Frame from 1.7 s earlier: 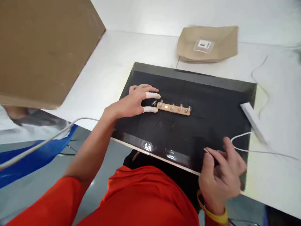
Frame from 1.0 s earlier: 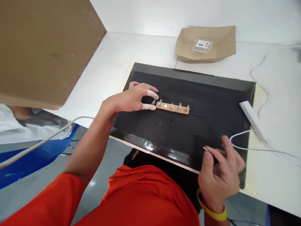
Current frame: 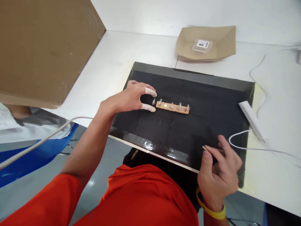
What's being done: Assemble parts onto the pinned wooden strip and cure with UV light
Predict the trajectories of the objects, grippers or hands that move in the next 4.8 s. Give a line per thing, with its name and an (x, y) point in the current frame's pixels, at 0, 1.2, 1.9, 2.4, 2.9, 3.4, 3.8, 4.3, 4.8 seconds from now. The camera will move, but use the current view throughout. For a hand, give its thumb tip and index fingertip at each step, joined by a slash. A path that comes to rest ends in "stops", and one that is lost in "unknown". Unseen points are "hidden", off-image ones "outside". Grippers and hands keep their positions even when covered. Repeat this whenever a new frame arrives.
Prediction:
thin white-tipped applicator stick: (205, 148) (205, 148) (205, 148) (203, 148) (198, 146) (197, 142) (197, 143) (198, 144) (199, 145)
left hand: (158, 110)/(156, 98) (156, 99)/(155, 93) (154, 89)/(153, 86) (140, 118)/(139, 98) (150, 118)/(146, 103) (154, 105)/(152, 103) stops
right hand: (204, 151)/(202, 146) (203, 150)/(203, 145) (203, 151)/(202, 146) (203, 150)/(200, 145) (200, 149)/(197, 144) (198, 144)/(198, 140) (197, 144)/(197, 140) (198, 146)/(198, 141) (199, 147)/(199, 142)

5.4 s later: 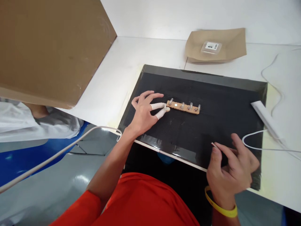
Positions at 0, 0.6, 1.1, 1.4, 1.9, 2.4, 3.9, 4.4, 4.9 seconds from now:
small metal part with clear sleeve: (166, 107) (177, 105) stops
left hand: (164, 108)/(165, 109) (175, 106)/(175, 107) (176, 106)/(176, 108) (174, 105)/(175, 107) (175, 103)/(175, 105) (176, 106)/(178, 100) (176, 108)/(177, 103) (175, 108)/(177, 100) (169, 106)/(172, 101)

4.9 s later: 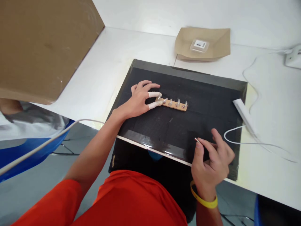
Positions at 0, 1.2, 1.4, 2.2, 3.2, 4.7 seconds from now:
thin white-tipped applicator stick: (197, 141) (197, 140) (197, 140) (179, 145) (193, 130) (161, 144)
small metal part with clear sleeve: (159, 99) (159, 99) (158, 99) (156, 131) (162, 138) (160, 134)
left hand: (158, 103)/(161, 98) (159, 100)/(160, 101) (159, 100)/(160, 101) (160, 129)/(161, 129) (166, 136)/(166, 138) (166, 134)/(165, 133)
right hand: (198, 142)/(197, 138) (196, 141)/(196, 138) (197, 141)/(197, 138) (181, 145)/(179, 141) (188, 137)/(185, 131) (171, 142)/(167, 139)

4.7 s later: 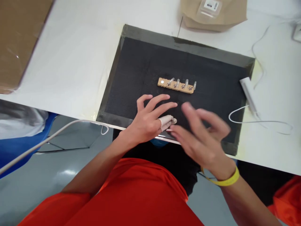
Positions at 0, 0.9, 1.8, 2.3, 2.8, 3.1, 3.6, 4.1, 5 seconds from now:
thin white-tipped applicator stick: (170, 130) (190, 117) (188, 123) (196, 122) (189, 122) (173, 131) (180, 130) (191, 129) (192, 130)
right hand: (179, 127)/(176, 124) (186, 124)/(183, 120) (190, 124)/(188, 120) (192, 126)/(192, 120) (187, 125)/(186, 120) (182, 129)/(180, 125) (185, 130)/(185, 127) (193, 130)/(192, 126) (194, 130)/(192, 125)

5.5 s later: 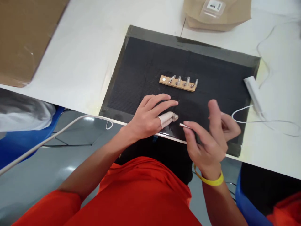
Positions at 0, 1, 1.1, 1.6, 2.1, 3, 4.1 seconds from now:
thin white-tipped applicator stick: (184, 126) (189, 118) (186, 118) (208, 111) (194, 108) (176, 122) (195, 112)
right hand: (187, 125)/(185, 121) (190, 121)/(185, 117) (189, 119)/(185, 115) (198, 118)/(195, 111) (188, 117)/(184, 109) (182, 121)/(179, 115) (191, 119)/(188, 111)

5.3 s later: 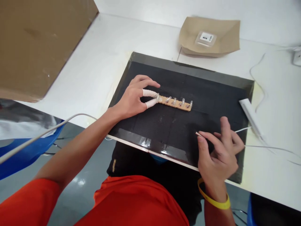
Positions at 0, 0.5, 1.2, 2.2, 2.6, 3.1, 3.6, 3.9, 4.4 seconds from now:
left hand: (156, 97)/(158, 98) (161, 98)/(163, 98) (158, 106)/(159, 94) (161, 110)/(159, 95) (160, 111)/(161, 91) (160, 108)/(166, 91) (163, 104)/(165, 95) (164, 103)/(166, 96) (162, 106)/(167, 93)

